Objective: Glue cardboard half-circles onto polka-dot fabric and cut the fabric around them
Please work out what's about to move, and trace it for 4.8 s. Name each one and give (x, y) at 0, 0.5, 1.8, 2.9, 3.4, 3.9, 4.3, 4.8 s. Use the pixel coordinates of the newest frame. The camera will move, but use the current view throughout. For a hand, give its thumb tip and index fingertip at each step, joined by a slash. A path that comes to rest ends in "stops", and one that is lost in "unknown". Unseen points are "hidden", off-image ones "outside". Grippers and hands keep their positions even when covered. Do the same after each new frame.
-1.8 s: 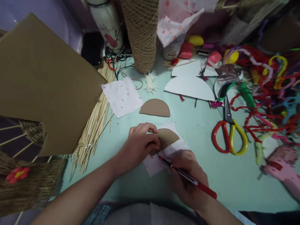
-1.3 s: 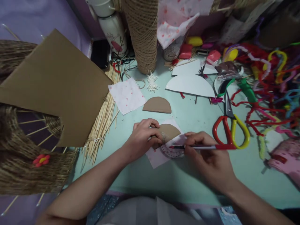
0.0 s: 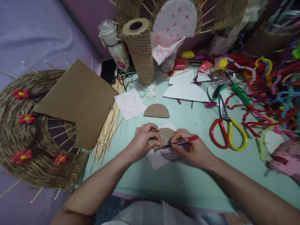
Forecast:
right hand: (173, 144)/(173, 146) (176, 145)/(173, 148) (171, 156)/(170, 151) (170, 155)/(166, 143) (169, 156)/(166, 144) (170, 156)/(167, 147) (169, 156)/(168, 149) (171, 156)/(169, 151)

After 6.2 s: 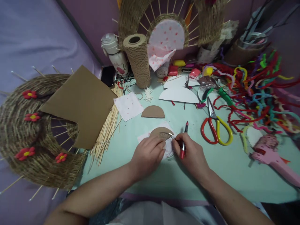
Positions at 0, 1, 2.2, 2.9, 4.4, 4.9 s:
red pen: (184, 140) (188, 142) (190, 142) (175, 164) (170, 151) (169, 151)
clear plastic protractor: (166, 145) (168, 146) (170, 148) (162, 152) (161, 144) (161, 143)
polka-dot fabric square: (157, 141) (159, 140) (160, 141) (162, 146) stops
left hand: (162, 146)/(165, 142) (164, 149)/(168, 143) (164, 151)/(170, 143) (150, 162)/(154, 154) (156, 159)/(158, 146) (156, 159)/(158, 146)
right hand: (176, 141)/(176, 142) (182, 143)/(180, 145) (180, 145)/(182, 143) (172, 161)/(161, 156) (166, 154)/(163, 154) (166, 154)/(164, 155)

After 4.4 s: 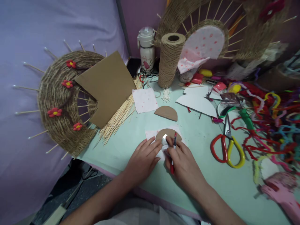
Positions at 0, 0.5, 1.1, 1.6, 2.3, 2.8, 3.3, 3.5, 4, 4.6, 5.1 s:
clear plastic protractor: (166, 144) (166, 143) (166, 144) (165, 145) (165, 146) (165, 147) (165, 146) (166, 146) (166, 150) (166, 150) (166, 147)
left hand: (158, 157)/(163, 145) (158, 156)/(162, 145) (151, 152)/(160, 144) (151, 152)/(161, 144) (152, 153)/(162, 144) (151, 153)/(162, 144) (152, 153)/(161, 145) (154, 145)/(161, 141) (165, 140)/(166, 141) (164, 141)/(165, 140) (160, 134)/(163, 133)
right hand: (169, 155)/(166, 154) (169, 155)/(166, 155) (168, 155)/(166, 154) (169, 155)/(165, 152) (168, 154)/(165, 155) (168, 155)/(166, 156) (169, 155)/(164, 149) (169, 155)/(164, 148) (169, 155)/(168, 161) (169, 156)/(167, 160) (169, 155)/(166, 157)

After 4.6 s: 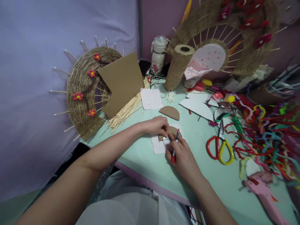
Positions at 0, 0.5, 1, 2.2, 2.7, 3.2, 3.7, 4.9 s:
left hand: (167, 135)/(167, 135) (164, 129)/(167, 128) (166, 133)/(167, 132) (167, 135)/(166, 132) (163, 131)/(166, 134) (162, 130)/(166, 132) (162, 130)/(166, 132) (166, 136)/(165, 132)
right hand: (170, 149)/(168, 151) (170, 148)/(167, 149) (170, 148)/(167, 148) (170, 148)/(168, 150) (170, 148)/(169, 151) (170, 148)/(167, 148) (169, 148)/(165, 144) (170, 148)/(167, 150)

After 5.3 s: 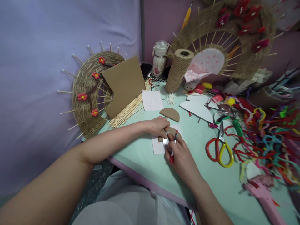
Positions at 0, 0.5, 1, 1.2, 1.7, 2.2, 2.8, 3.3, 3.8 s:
red pen: (174, 147) (194, 150) (180, 145) stops
right hand: (169, 148)/(166, 147) (189, 143)/(183, 139) (168, 141)/(171, 144) stops

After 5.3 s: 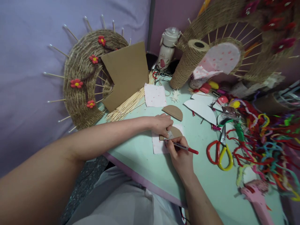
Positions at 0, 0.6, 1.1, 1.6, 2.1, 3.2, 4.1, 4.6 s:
red pen: (181, 146) (181, 146) (185, 148) (181, 151) (180, 151) (180, 151) (183, 155) (182, 155)
right hand: (170, 141)/(172, 146) (170, 140)/(173, 145) (174, 141)/(177, 146) (170, 142)/(171, 147) (170, 142)/(171, 147) (170, 142)/(171, 147) (166, 150)/(177, 143) (169, 149)/(177, 144)

